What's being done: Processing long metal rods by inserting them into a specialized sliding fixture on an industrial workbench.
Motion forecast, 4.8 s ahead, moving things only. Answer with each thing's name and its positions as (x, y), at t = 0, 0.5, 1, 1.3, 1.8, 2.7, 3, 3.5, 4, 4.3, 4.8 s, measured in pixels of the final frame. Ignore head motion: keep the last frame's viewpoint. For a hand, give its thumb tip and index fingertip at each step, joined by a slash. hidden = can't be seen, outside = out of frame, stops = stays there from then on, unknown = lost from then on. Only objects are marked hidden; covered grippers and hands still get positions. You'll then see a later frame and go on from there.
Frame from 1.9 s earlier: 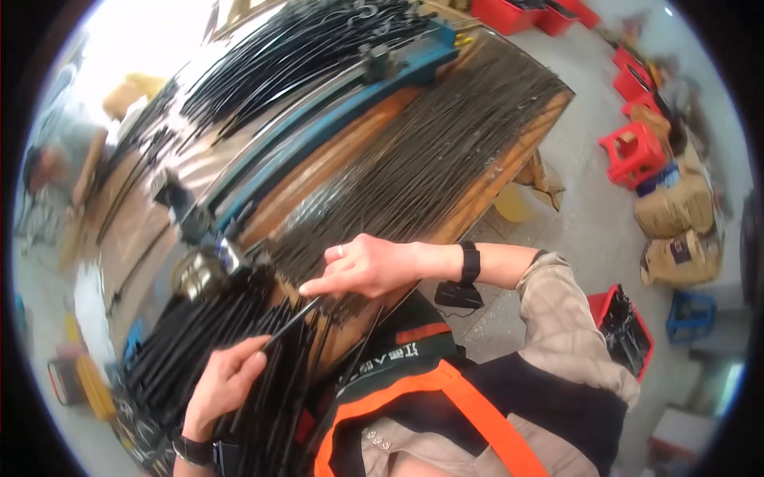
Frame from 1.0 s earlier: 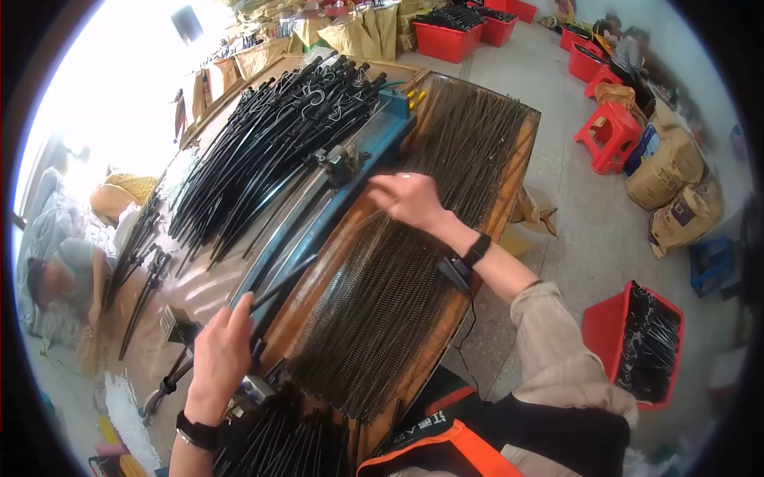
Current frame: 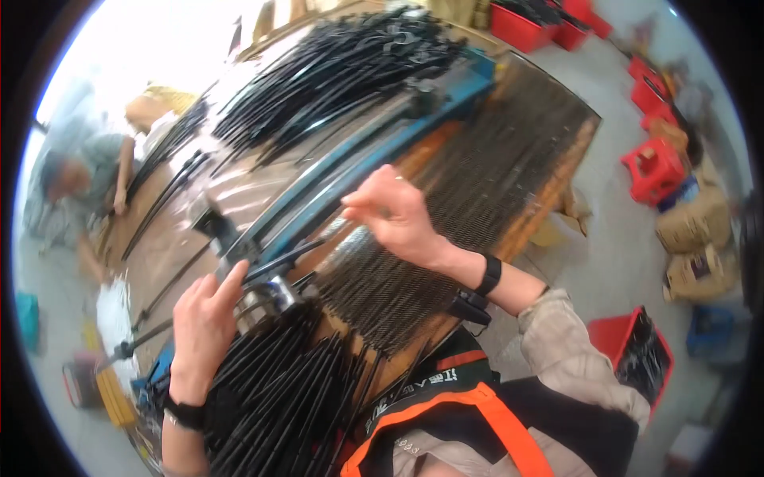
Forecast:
long black rod with end fittings: (215, 304) (245, 296) (224, 314) (231, 321) (204, 319) (145, 354) (157, 346) (205, 282) (216, 284) (217, 284) (210, 296)
long thin coil spring: (400, 197) (404, 182) (411, 214) (424, 232) (391, 210) (162, 170) (169, 200) (335, 158) (346, 158) (350, 157) hidden
left hand: (237, 286)/(249, 258) (242, 308)/(251, 269) (239, 317)/(248, 287) (260, 314)/(269, 287) (226, 304)/(230, 287) (136, 361)/(127, 347) (146, 354)/(138, 341) (213, 276)/(209, 271) (226, 267)/(221, 269) stops
right hand: (361, 206)/(359, 200) (370, 221)/(368, 226) (359, 226)/(353, 226) (345, 256)/(341, 252) (345, 245)/(336, 227) (217, 250)/(216, 244) (223, 256)/(226, 253) (386, 123)/(387, 122) (391, 119)/(394, 116) (399, 123)/(396, 117) (355, 232)/(339, 218)

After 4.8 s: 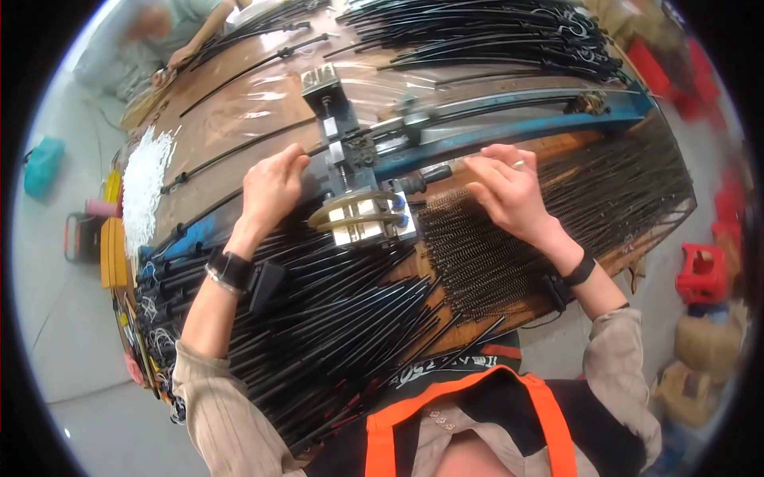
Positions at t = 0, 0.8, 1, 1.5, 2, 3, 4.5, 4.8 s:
long black rod with end fittings: (257, 185) (217, 165) (212, 167) (235, 149) stops
long black rod with end fittings: hidden hidden hidden hidden (290, 315) (437, 134) (164, 158) (141, 229)
long thin coil spring: hidden hidden hidden hidden (519, 235) (604, 163) outside (340, 1)
left hand: (304, 160)/(297, 163) (252, 156)/(253, 146) (239, 167)/(242, 161) (306, 319)/(309, 307) (322, 301)/(332, 275) (424, 151)/(446, 131) (173, 147)/(170, 131) (155, 216)/(148, 201)
right hand: (477, 181)/(470, 160) (459, 235)/(462, 219) (458, 242)/(455, 233) (451, 242)/(448, 237) (434, 254)/(434, 249) (557, 158)/(569, 133) (463, 129)/(460, 124) (319, 128)/(320, 123)

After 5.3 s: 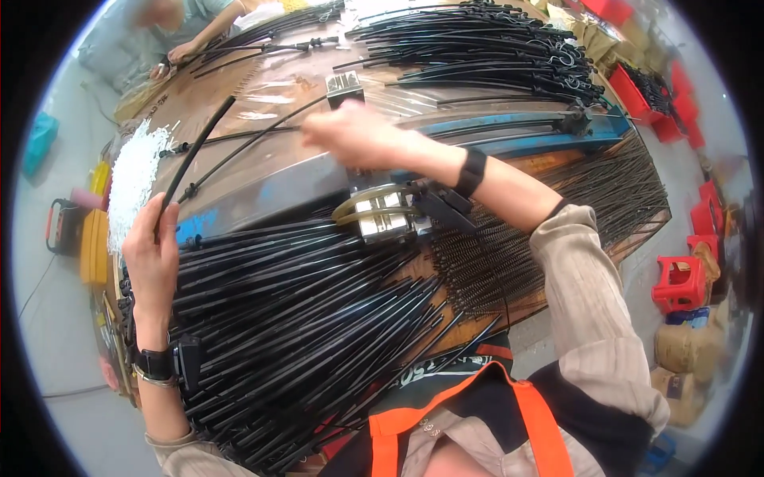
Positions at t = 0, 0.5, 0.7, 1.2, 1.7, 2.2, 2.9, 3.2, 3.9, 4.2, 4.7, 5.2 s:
long black rod with end fittings: (159, 215) (244, 175) (244, 184) (256, 178) (252, 184) (249, 172) (230, 169) stops
long black rod with end fittings: hidden hidden hidden hidden hidden hidden hidden (288, 266) (337, 281) (350, 270) (343, 297) (435, 153)
long thin coil spring: (275, 62) (468, 112) (470, 117) (476, 117) hidden hidden hidden hidden hidden hidden hidden hidden
long thin coil spring: hidden hidden hidden hidden hidden hidden hidden hidden (538, 211) (534, 204) (558, 223) (600, 182)
left hand: (168, 210)/(161, 198) (302, 160)/(291, 159) (308, 162)/(296, 166) (321, 163)/(302, 163) (312, 158)/(302, 163) (304, 152)/(297, 153) (321, 265)/(322, 248) (324, 272)/(332, 247) (393, 272)/(405, 247) (396, 267)/(408, 244) (432, 270)/(433, 249) (458, 175)/(489, 154)
right hand: (318, 141)/(320, 138) (530, 113)/(528, 112) (529, 113)/(530, 113) (534, 118)/(532, 113) (476, 190)/(471, 169) (445, 186)/(441, 171) (456, 223)/(447, 215) (458, 230)/(446, 213) (454, 228)/(464, 221) (448, 233)/(458, 226) (469, 257)/(459, 238) (555, 187)/(570, 159)

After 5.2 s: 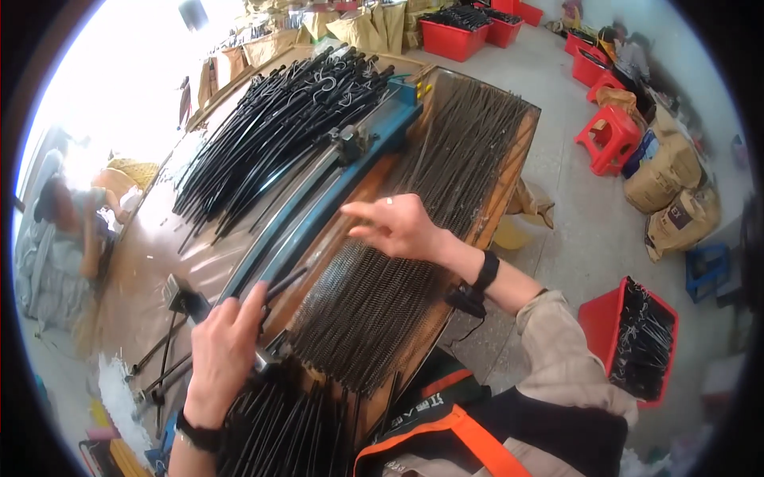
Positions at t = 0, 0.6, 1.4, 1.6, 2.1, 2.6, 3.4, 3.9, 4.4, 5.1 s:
long black rod with end fittings: (221, 328) (233, 306) (217, 368) (172, 392) (146, 421) (163, 431) (163, 437) (185, 383) (188, 377) (196, 379)
long thin coil spring: (394, 191) hidden hidden (283, 242) (146, 230) (115, 272) (147, 307) (287, 221) (286, 222) hidden
left hand: (254, 321)/(257, 290) (258, 303)/(263, 271) (225, 358)/(228, 325) (172, 378)/(161, 355) (144, 416)/(127, 398) (160, 430)/(145, 414) (161, 430)/(149, 418) (199, 348)/(197, 349) (203, 346)/(203, 344) (201, 354)/(201, 358)
right hand: (355, 239)/(341, 209) (332, 235)/(319, 213) (277, 306)/(260, 288) (319, 249)/(308, 243) (190, 325)/(188, 321) (183, 339)/(182, 330) (209, 292)/(212, 294) (325, 166)/(323, 165) (324, 176)/(315, 173) (290, 315)/(271, 303)

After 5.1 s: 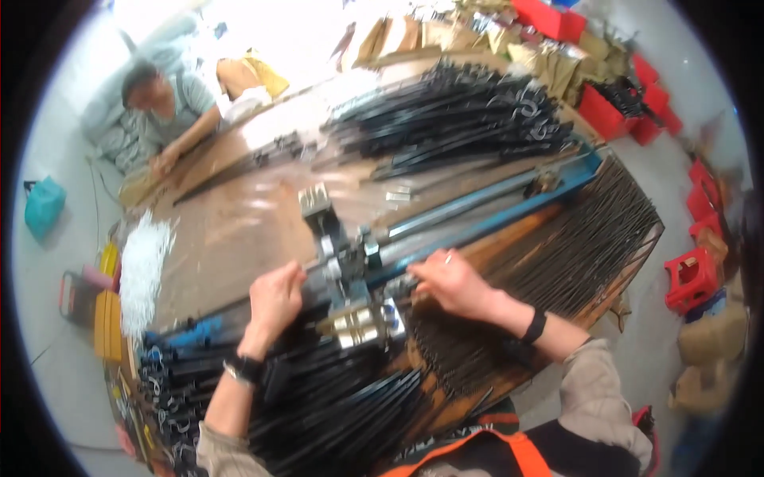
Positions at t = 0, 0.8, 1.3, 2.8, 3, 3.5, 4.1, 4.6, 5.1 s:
long black rod with end fittings: (263, 292) (254, 293) (252, 274) (227, 238) stops
long black rod with end fittings: hidden hidden hidden hidden hidden (292, 362) (321, 369) (342, 327) (405, 255)
long thin coil spring: hidden hidden hidden hidden hidden (507, 295) (528, 297) (532, 269) (564, 234)
left hand: (300, 274)/(295, 278) (302, 272)/(296, 278) (300, 265)/(294, 265) (314, 336)/(314, 327) (312, 339)/(309, 334) (317, 363)/(321, 353) (337, 374)/(349, 356) (367, 337)/(385, 318) (427, 264)/(438, 250)
right hand: (423, 289)/(415, 268) (421, 279)/(414, 259) (423, 287)/(422, 275) (432, 321)/(432, 315) (429, 324)/(430, 318) (419, 318)/(422, 312) (444, 325)/(431, 324) (477, 283)/(477, 258) (530, 224)/(535, 207)

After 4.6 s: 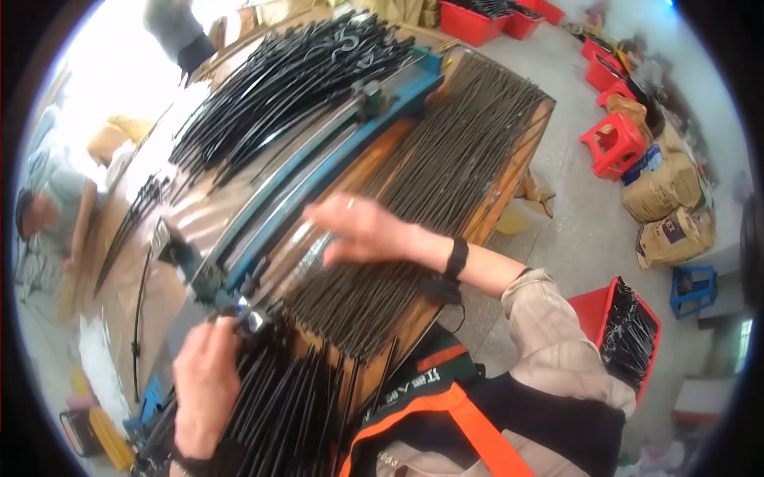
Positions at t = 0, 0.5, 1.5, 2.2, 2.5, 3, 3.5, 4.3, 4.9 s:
long black rod with end fittings: (209, 346) (234, 253) (181, 321) (113, 411) (124, 406) (150, 349) (162, 345) (163, 344) (167, 338)
long thin coil spring: (376, 203) (419, 147) (315, 205) (116, 193) (120, 260) (280, 166) (290, 169) hidden hidden
left hand: (236, 344)/(240, 321) (262, 250)/(265, 231) (186, 311)/(189, 288) (116, 402)/(110, 397) (126, 401)/(118, 394) (174, 314)/(171, 312) (186, 301)/(184, 307) (184, 305)/(181, 312) (188, 307)/(184, 314)
right hand: (322, 244)/(306, 221) (373, 155)/(371, 136) (270, 243)/(252, 222) (173, 290)/(172, 279) (179, 306)/(178, 299) (323, 125)/(324, 125) (332, 124)/(335, 123) (305, 221)/(282, 216) (282, 265)/(271, 252)

